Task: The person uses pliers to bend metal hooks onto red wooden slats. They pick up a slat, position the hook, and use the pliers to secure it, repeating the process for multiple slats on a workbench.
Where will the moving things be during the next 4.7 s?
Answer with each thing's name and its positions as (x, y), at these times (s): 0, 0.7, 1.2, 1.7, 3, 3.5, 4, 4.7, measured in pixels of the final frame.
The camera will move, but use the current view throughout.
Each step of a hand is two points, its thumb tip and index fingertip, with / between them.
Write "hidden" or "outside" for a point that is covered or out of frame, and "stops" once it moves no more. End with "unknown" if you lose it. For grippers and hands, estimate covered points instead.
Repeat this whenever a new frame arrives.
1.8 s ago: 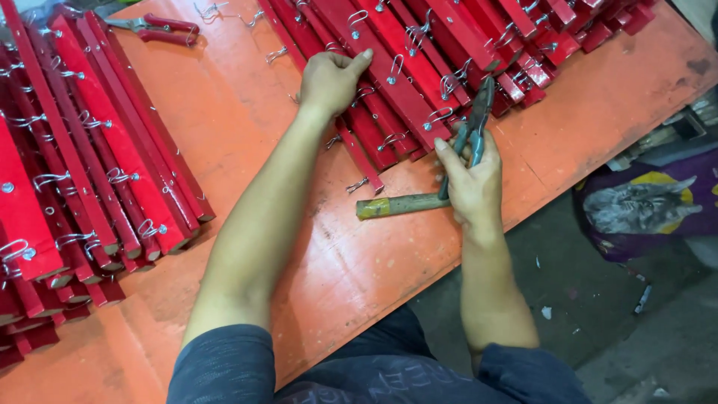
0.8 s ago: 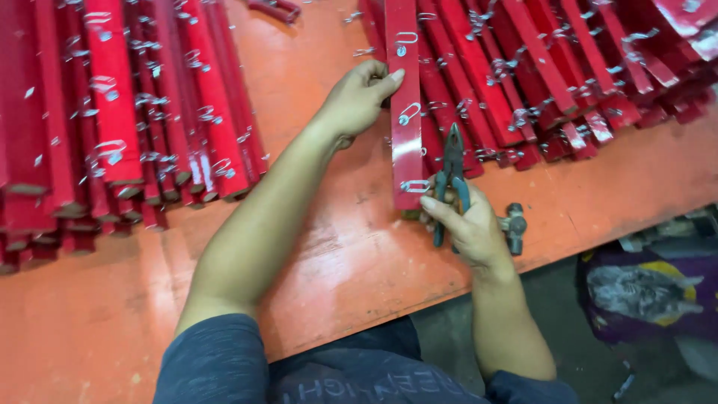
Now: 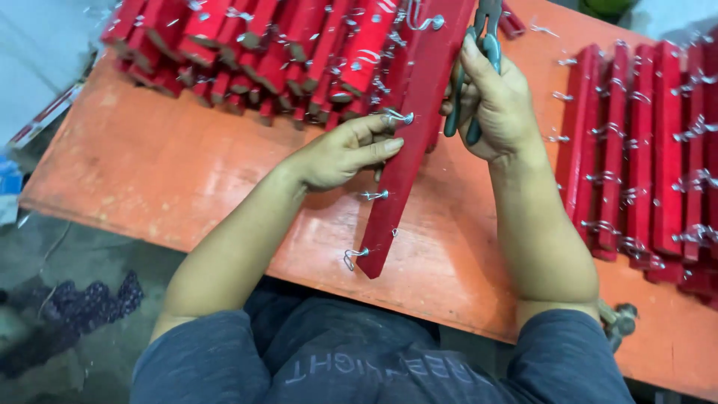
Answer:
red wooden slat with metal hooks: (422, 101) (413, 77) (405, 79) (380, 111) (355, 138) (344, 144) (340, 143) (335, 159)
teal-handled pliers: (480, 47) (452, 44) (438, 48) (409, 61) (382, 79) (375, 79) (376, 85) (418, 48)
left hand: (396, 145)/(414, 128) outside outside outside outside outside outside outside
right hand: (466, 41)/(460, 65) (421, 67)/(416, 69) (403, 87)/(405, 76) (377, 106)/(379, 86) (352, 125)/(362, 107) (342, 124)/(354, 108) (358, 109)/(357, 111) (433, 57)/(427, 84)

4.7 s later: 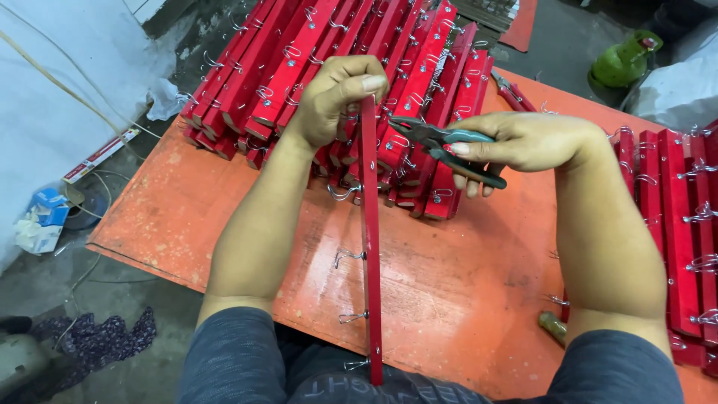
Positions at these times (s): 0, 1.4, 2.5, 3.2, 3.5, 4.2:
red wooden slat with metal hooks: (371, 233) (372, 232) (402, 194) (438, 159) (434, 159) (419, 176)
teal-handled pliers: (443, 143) (400, 168) (429, 147) (468, 130) (466, 131) (452, 138)
left hand: (376, 82)/(376, 103) (380, 84)/(376, 101) (383, 69)/(383, 52) (411, 132)/(417, 120) (398, 113)/(413, 78) (374, 81)/(420, 74)
right hand: (456, 152)/(450, 169) (417, 149)/(408, 207) (404, 176)/(408, 166) (433, 158)/(445, 143) (436, 162)/(437, 143) (421, 178)/(423, 154)

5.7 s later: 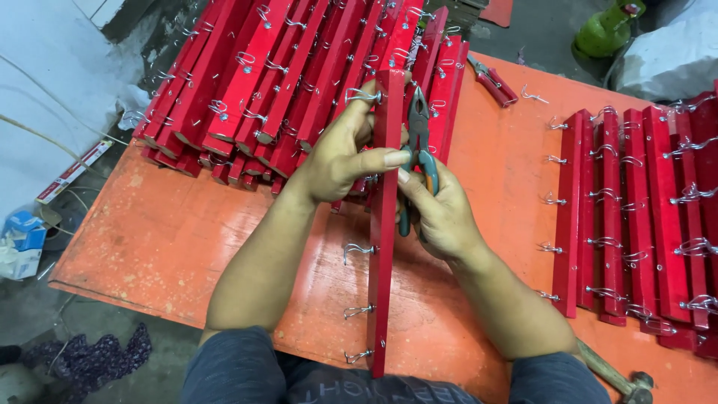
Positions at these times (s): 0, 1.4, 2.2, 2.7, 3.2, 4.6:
red wooden slat with metal hooks: (385, 219) (390, 234) (389, 231) (386, 231) (383, 230) (396, 146)
teal-handled pliers: (418, 151) (455, 209) (457, 207) (422, 239) (415, 236) (433, 140)
left hand: (405, 157)/(404, 67) (395, 163)/(412, 138) (404, 171)/(412, 135) (401, 167)/(407, 127) (389, 143)/(406, 127) (357, 126)/(400, 97)
right hand: (400, 173)/(399, 169) (471, 219)/(453, 228) (462, 208)/(475, 230) (422, 227)/(415, 279) (411, 235)/(398, 256) (400, 175)/(406, 144)

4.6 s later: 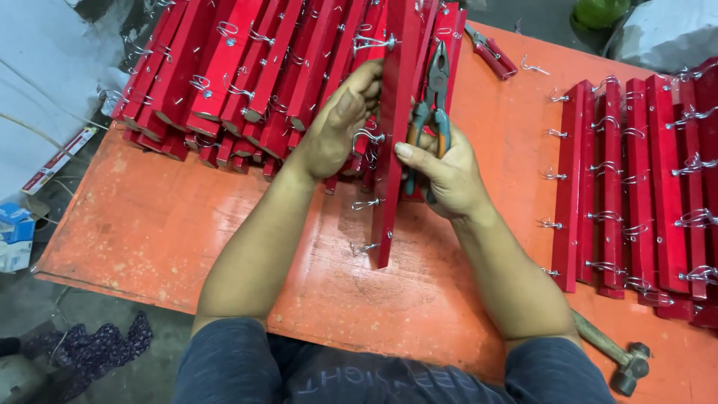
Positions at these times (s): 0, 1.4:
teal-handled pliers: (433, 110) (439, 155)
left hand: (352, 93)/(397, 63) (397, 147)/(397, 97)
right hand: (398, 148)/(403, 116) (439, 166)/(438, 183)

